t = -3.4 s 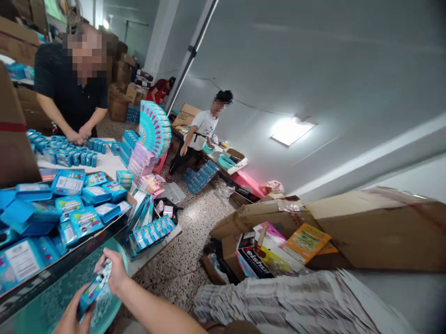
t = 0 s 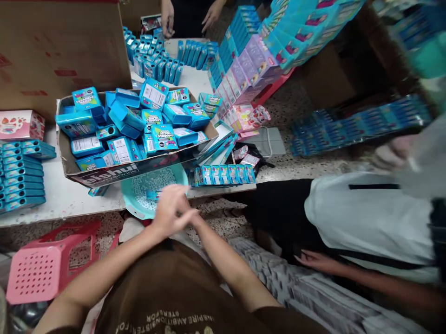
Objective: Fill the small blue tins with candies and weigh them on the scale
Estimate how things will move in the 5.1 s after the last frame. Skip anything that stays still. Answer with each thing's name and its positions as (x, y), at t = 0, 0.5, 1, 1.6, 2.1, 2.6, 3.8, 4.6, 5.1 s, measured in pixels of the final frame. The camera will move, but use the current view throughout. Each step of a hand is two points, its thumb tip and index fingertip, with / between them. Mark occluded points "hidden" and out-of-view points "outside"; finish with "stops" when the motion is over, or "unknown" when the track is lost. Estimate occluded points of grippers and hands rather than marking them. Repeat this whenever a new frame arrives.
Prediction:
small blue candy tin: (153, 195) (159, 199) (160, 189) (138, 187) (139, 191) (151, 198) (155, 196) (155, 195) (147, 199)
left hand: (197, 213)/(191, 188) (153, 202)/(155, 193) (153, 195)/(157, 186) (144, 190)/(136, 185) (143, 195)/(136, 189) (152, 203)/(150, 195) (156, 201)/(154, 192) (157, 200)/(156, 191) (149, 202)/(146, 195)
right hand: (163, 198)/(162, 190) (161, 199)/(158, 193) (164, 192)/(157, 186) (148, 203)/(156, 194) (154, 188)/(156, 196) (174, 177)/(173, 182) (173, 174)/(164, 181) (169, 176)/(162, 183) (168, 176)/(163, 183)

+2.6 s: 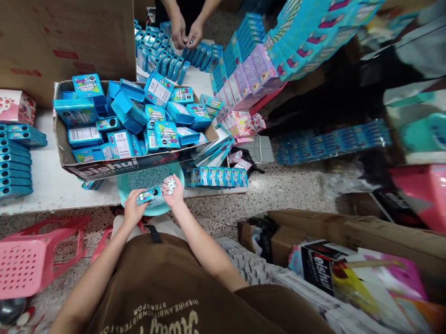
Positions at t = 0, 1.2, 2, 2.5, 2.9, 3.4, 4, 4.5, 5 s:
small blue candy tin: (148, 195) (152, 193) (152, 192) (144, 195) (132, 202) (131, 201) (148, 200) stops
left hand: (149, 200)/(147, 191) (153, 198)/(152, 189) (154, 197)/(153, 188) (146, 199)/(142, 191) (135, 207)/(127, 199) (135, 205)/(128, 197) (149, 204)/(148, 195) (150, 203)/(149, 193) (152, 206)/(150, 196)
right hand: (172, 175)/(171, 179) (173, 172)/(163, 178) (169, 173)/(162, 180) (166, 173)/(160, 180) (141, 200)/(141, 192) (154, 182)/(154, 192) (168, 172)/(164, 183) (170, 169)/(166, 181) (175, 174)/(175, 184)

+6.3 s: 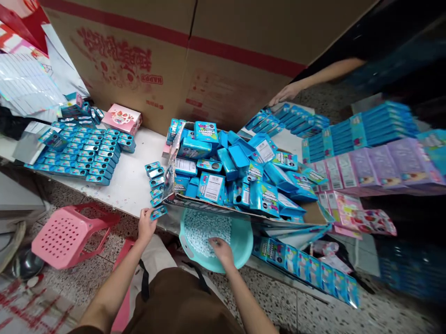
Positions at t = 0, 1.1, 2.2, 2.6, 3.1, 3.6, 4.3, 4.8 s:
small blue candy tin: (158, 213) (167, 202) stops
small blue candy tin: (196, 148) (205, 143) (161, 241) (182, 234) (189, 242) (203, 235) (205, 239) (218, 240)
left hand: (154, 219)/(154, 210) (202, 150)/(207, 139) (171, 254)/(155, 241) (190, 247)/(172, 229) (195, 255)/(182, 235) (204, 236)/(201, 229) (215, 254)/(204, 232) (212, 247)/(219, 236)
right hand: (210, 239)/(210, 241) (220, 222)/(222, 215) (187, 224)/(185, 221) (193, 231)/(192, 228) (204, 225)/(200, 232) unknown

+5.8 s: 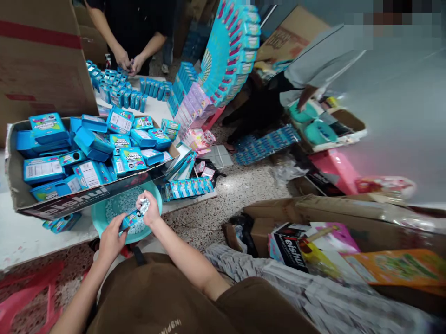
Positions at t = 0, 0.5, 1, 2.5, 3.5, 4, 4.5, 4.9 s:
small blue candy tin: (132, 219) (133, 219) (134, 221) (132, 219) (124, 230) (112, 233) (114, 232) (124, 230)
left hand: (126, 227)/(126, 214) (129, 229)/(129, 214) (130, 230)/(131, 215) (132, 226)/(129, 213) (124, 237)/(121, 227) (117, 236)/(107, 231) (120, 235)/(110, 229) (125, 236)/(120, 226)
right hand: (145, 191)/(144, 199) (147, 193)/(147, 202) (143, 194)/(144, 207) (139, 196)/(133, 208) (138, 210)/(139, 205) (127, 222)/(130, 219) (125, 216)/(125, 223) (144, 195)/(142, 202)

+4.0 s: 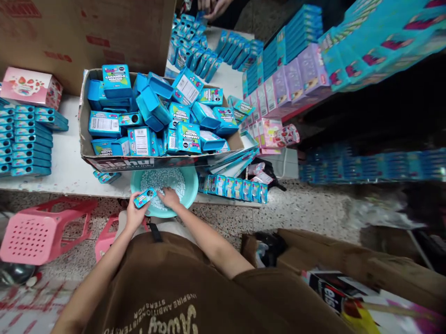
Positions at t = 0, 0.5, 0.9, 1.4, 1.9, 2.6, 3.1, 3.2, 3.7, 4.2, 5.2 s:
small blue candy tin: (144, 198) (147, 198) (156, 200) (161, 196) (162, 194) (165, 193) (166, 195) (163, 194) (165, 193) (165, 194) (156, 186)
left hand: (148, 203)/(141, 195) (152, 203)/(144, 194) (155, 205)/(153, 195) (162, 203)/(159, 192) (162, 200)/(160, 189) (166, 199)/(164, 189) (168, 200)/(166, 189) (168, 199)/(165, 189) (168, 199)/(164, 190) (170, 197)/(163, 189) (160, 191)/(153, 182)
right hand: (157, 192)/(160, 190) (158, 186)/(156, 192) (185, 175)/(181, 181) (188, 172)/(182, 180) (189, 169)/(179, 179) (195, 171)/(182, 182) (192, 172)/(181, 183) (191, 172)/(180, 183) (195, 170)/(185, 180) (192, 180)/(183, 181) (161, 188)/(162, 185)

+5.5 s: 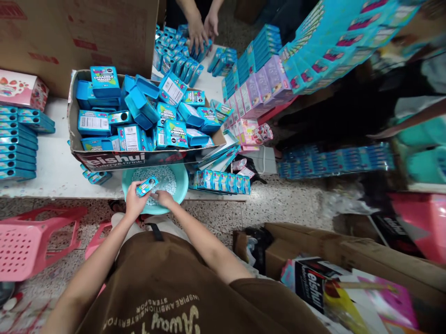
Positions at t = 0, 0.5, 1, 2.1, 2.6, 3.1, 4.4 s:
small blue candy tin: (147, 186) (153, 193) (155, 192) (159, 189) (163, 189) (160, 192) (108, 190)
left hand: (149, 191)/(143, 183) (151, 199)/(152, 188) (154, 197)/(155, 187) (153, 196)/(157, 185) (161, 195)/(160, 186) (152, 198)/(154, 189) (105, 196)/(100, 190)
right hand: (155, 183)/(153, 186) (177, 168)/(174, 174) (173, 170)/(167, 178) (175, 165)/(170, 174) (175, 169)/(169, 176) (184, 172)/(179, 178) (162, 190)/(163, 194)

